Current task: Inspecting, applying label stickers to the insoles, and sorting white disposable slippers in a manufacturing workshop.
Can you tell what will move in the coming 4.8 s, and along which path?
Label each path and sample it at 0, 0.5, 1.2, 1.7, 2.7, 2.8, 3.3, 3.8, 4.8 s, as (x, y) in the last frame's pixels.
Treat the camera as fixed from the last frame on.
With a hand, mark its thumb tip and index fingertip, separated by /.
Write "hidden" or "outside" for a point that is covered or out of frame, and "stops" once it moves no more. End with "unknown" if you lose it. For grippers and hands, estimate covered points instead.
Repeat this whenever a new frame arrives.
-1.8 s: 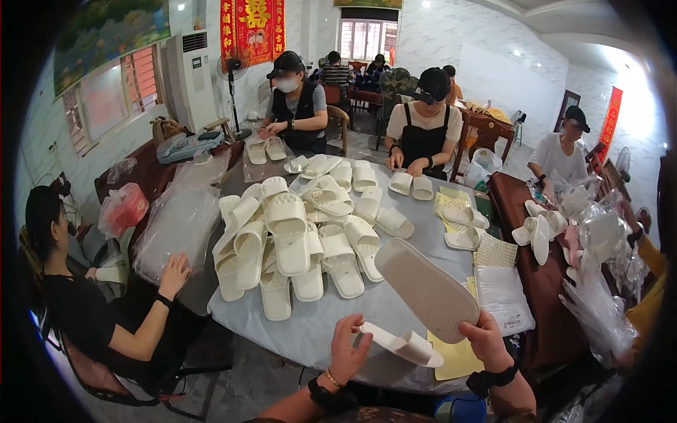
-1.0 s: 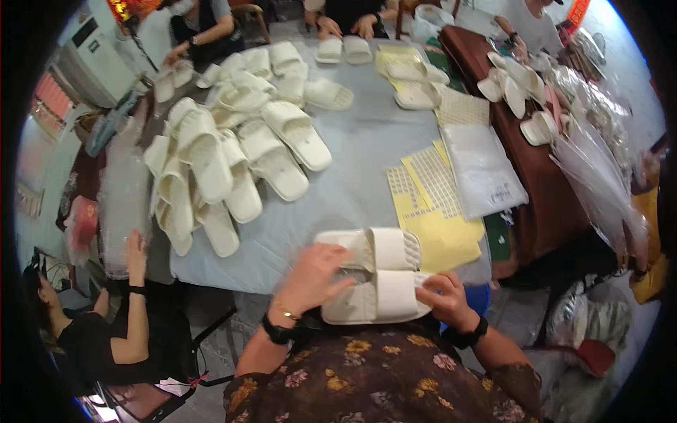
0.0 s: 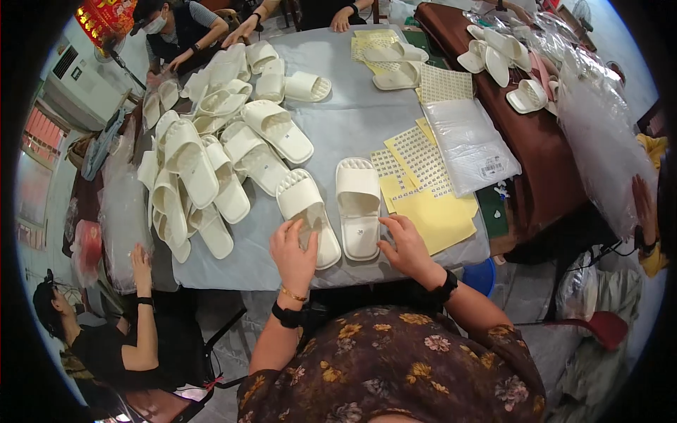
stack of clear plastic bags: (603, 148) (603, 148) (603, 148) (603, 148) (451, 146) (451, 138) (361, 103) (223, 65) (133, 209)
left hand: (319, 237)/(304, 223) (342, 249)/(326, 227) (369, 247)/(357, 225) (364, 248)/(352, 225) (446, 227)/(456, 205) (451, 225)/(459, 200) (396, 222)/(390, 207) (190, 171)/(188, 152) (148, 247)/(150, 244)
right hand: (381, 244)/(382, 220) (369, 258)/(370, 217) (381, 250)/(375, 219) (427, 203)/(427, 186) (504, 186)/(533, 166) (506, 177)/(537, 155) (381, 227)/(413, 181) (356, 249)/(337, 243) (403, 221)/(399, 215)

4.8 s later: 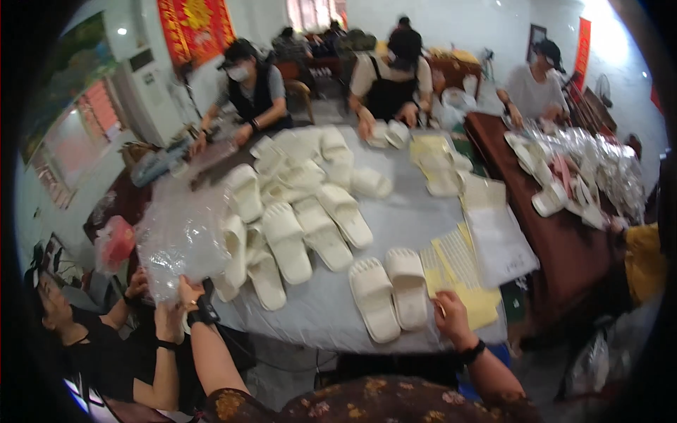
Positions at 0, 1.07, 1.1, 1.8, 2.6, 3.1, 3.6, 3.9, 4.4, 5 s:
stack of clear plastic bags: (185, 233) (183, 226) (184, 227) (187, 210) (205, 168) stops
left hand: (186, 272)/(189, 270) (178, 270)/(189, 267) (180, 269)/(190, 266) (184, 274)/(197, 272) (388, 309)/(392, 299) (395, 307)/(395, 298) (400, 310)/(395, 298) (402, 309)/(396, 297) (403, 311)/(396, 301) (401, 308)/(394, 296)
right hand: (438, 306)/(436, 300) (413, 305)/(414, 305) (414, 306)/(415, 305) (411, 303)/(414, 302) (413, 297)/(415, 298) (414, 301)/(415, 302) (412, 302)/(415, 304) (417, 301)/(418, 301) (413, 307)/(417, 309) (421, 289)/(422, 288)

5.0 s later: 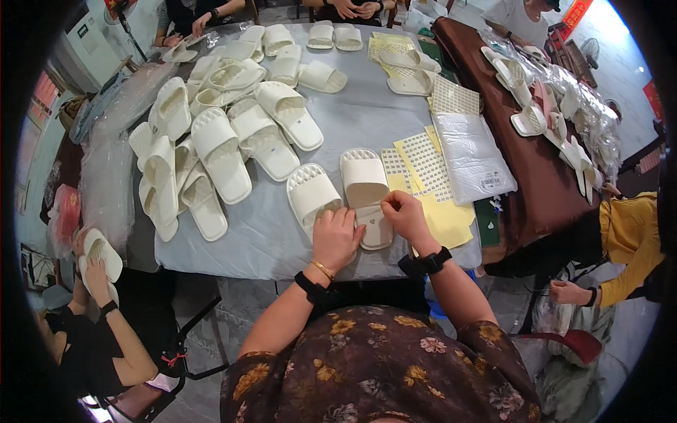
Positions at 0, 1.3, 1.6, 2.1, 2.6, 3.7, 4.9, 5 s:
white slipper: (366, 196) (366, 196) (366, 196) (366, 196) (369, 197) (223, 90) stops
white slipper: (316, 203) (316, 203) (316, 203) (316, 203) (318, 206) (177, 121) stops
left hand: (363, 228)/(354, 213) (365, 230)/(357, 214) (365, 231)/(356, 215) (363, 230)/(355, 214) (369, 223)/(354, 204) (294, 189)/(277, 170) (336, 237)/(322, 222) (337, 238)/(322, 222)
right hand: (385, 205)/(386, 204) (380, 214)/(380, 212) (385, 228)/(378, 219) (395, 220)/(385, 207) (406, 224)/(399, 215) (404, 226)/(402, 220) (507, 137)/(526, 129) (504, 134)/(525, 126)

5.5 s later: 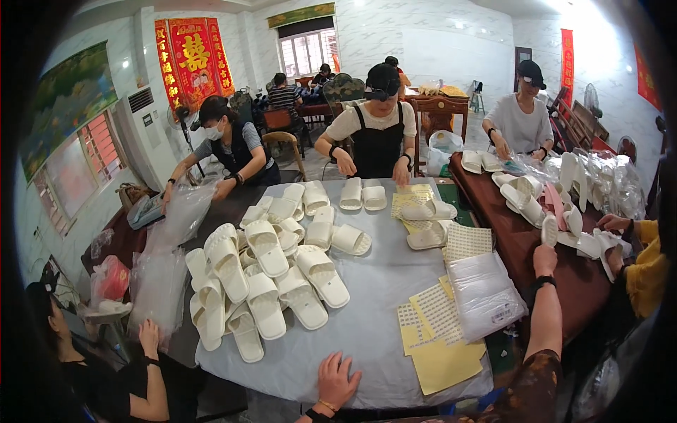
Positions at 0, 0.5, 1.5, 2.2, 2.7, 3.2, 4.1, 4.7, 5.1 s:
white slipper: (549, 231) (543, 217) (381, 339) (396, 337) (390, 339) (382, 343) stops
white slipper: (577, 242) (512, 241) (366, 354) (336, 357) (351, 347) (346, 346) stops
left hand: (359, 373)/(349, 360) (354, 370)/(345, 355) (348, 360)/(336, 343) (319, 356)/(317, 334) (358, 372)/(343, 350) (371, 383)/(363, 366) (386, 379)/(383, 361) stops
right hand: (543, 245)/(543, 250) (567, 217)/(566, 218) (416, 373)/(411, 362) (393, 379)/(390, 364) (387, 375)/(405, 349) (392, 382)/(399, 359) (397, 368)/(397, 364) (396, 364)/(396, 361) (401, 365)/(401, 360)

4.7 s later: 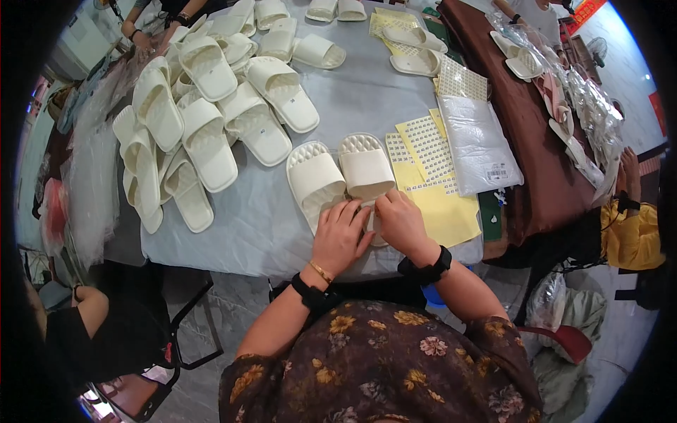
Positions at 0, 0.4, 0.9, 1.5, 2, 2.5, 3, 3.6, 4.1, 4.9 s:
white slipper: (368, 178) (368, 178) (368, 178) (368, 178) (368, 178) (368, 178) (368, 178) (372, 188) (358, 194) (166, 110)
right hand: (380, 212)/(381, 209) (386, 214)/(386, 208) (383, 210)/(384, 209) (387, 215)/(386, 211) (391, 205)/(391, 203) (388, 205)/(384, 202) (383, 201)/(389, 195) (404, 203)/(408, 202) (403, 203)/(406, 202) (528, 172)/(531, 166)

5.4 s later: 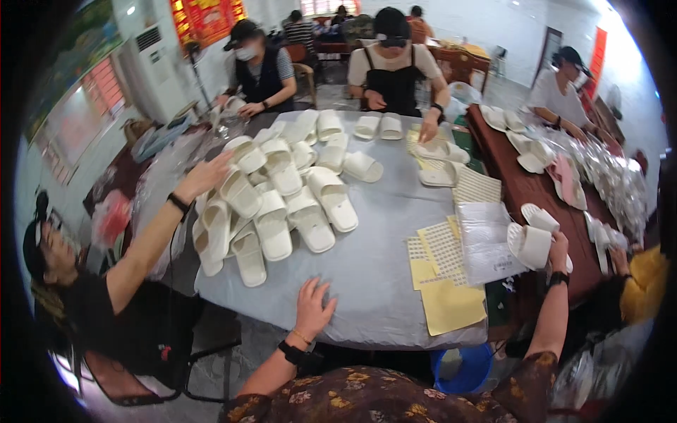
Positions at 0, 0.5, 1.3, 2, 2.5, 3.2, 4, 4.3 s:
white slipper: (531, 247) (400, 272) (350, 277) (348, 272) (348, 272) (348, 272) (326, 265) (231, 176)
white slipper: (544, 222) (436, 247) (389, 273) (390, 267) (390, 267) (390, 267) (373, 271) (274, 177)
left hand: (332, 300)/(325, 284) (366, 305)/(361, 283) (369, 309)/(367, 289) (391, 317)/(387, 292) (393, 318)/(388, 292) (390, 315)/(385, 291) (381, 286)/(357, 267) (274, 174)/(257, 166)
right hand: (547, 235)/(548, 233) (433, 268)/(438, 267) (406, 304)/(406, 297) (406, 288)/(406, 288) (403, 288)/(404, 283) (403, 283)/(410, 277) (429, 294)/(430, 292) (427, 293)/(429, 291)

